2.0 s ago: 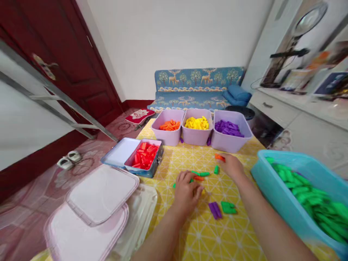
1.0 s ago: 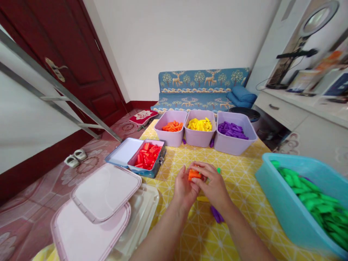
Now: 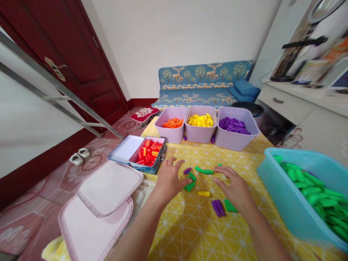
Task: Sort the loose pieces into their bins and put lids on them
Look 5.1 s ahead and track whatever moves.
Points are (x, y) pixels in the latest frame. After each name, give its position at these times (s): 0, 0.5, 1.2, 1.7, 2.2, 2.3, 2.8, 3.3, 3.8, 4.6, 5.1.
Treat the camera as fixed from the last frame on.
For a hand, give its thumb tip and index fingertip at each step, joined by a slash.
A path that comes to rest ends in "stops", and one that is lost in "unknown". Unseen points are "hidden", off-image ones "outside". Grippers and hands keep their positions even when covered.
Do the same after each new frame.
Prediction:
handful of green pieces: (191, 181) (198, 172) (195, 169) (215, 182) (345, 187) hidden hidden hidden hidden hidden hidden
small bunch of green pieces: (230, 206) (230, 206) (230, 206) (230, 206) (230, 206) (230, 206) (228, 185) (214, 164) (210, 194) (285, 187) hidden
pair of purple pieces: (218, 208) (218, 208) (218, 208) (218, 208) (218, 208) (218, 208) (218, 208) (197, 190) (178, 176) (178, 176) hidden
left hand: (189, 179)/(185, 161) (195, 177)/(197, 175) (192, 166)/(190, 164) (223, 190)/(226, 186) (201, 191)/(194, 168) (196, 192)/(192, 168) (221, 219)/(219, 191) (200, 193)/(204, 190) (195, 197)/(201, 195) (217, 191)/(227, 174) (189, 179)/(195, 169)
right hand: (214, 178)/(213, 171) (205, 173)/(197, 170) (207, 165)/(200, 165) (222, 168)/(210, 171) (321, 181)/(318, 166) (294, 185)/(293, 172) (227, 187)/(224, 181) (214, 165)/(210, 159) (207, 199)/(202, 188) (282, 180)/(276, 176) (271, 189)/(264, 176)

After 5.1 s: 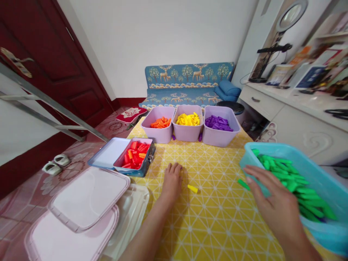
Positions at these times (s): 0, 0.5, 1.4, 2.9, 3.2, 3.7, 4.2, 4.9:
purple piece: (173, 137) (173, 137) (173, 137) (180, 151) (180, 162) (187, 168) hidden hidden
purple pieces: (200, 137) (200, 137) (200, 137) (196, 152) (196, 158) (190, 169) hidden hidden
left hand: (178, 178)/(184, 168) (185, 179)/(192, 180) (187, 165)/(194, 156) (180, 143)/(179, 142) (188, 155)/(182, 151) (188, 157)/(190, 155) (197, 180)/(197, 169) (186, 111)/(184, 106)
right hand: (250, 180)/(245, 169) (245, 188)/(231, 182) (203, 152)/(196, 143) (199, 147)/(198, 147) (195, 161)/(196, 154) (189, 160)/(186, 159) unknown

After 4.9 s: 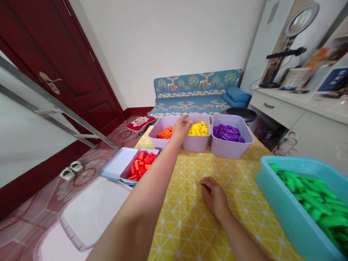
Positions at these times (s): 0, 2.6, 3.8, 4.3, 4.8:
pale pink plastic lid: (95, 212) (20, 209) (164, 125) stops
left hand: (192, 122)/(189, 117) (102, 258)/(125, 226) (147, 127)/(148, 129) (152, 130)/(152, 132) (154, 134)/(154, 139)
right hand: (203, 185)/(198, 185) (112, 211)/(111, 216) unknown

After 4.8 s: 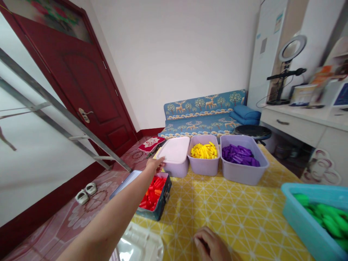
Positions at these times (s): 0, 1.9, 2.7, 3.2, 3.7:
pale pink plastic lid: hidden outside (201, 139) (197, 147) (196, 149)
left hand: (164, 157)/(164, 163) outside (183, 259)/(190, 250) unknown
right hand: (197, 238)/(195, 244) outside (216, 152)/(220, 151) (204, 153)/(206, 152) (202, 157)/(204, 161)

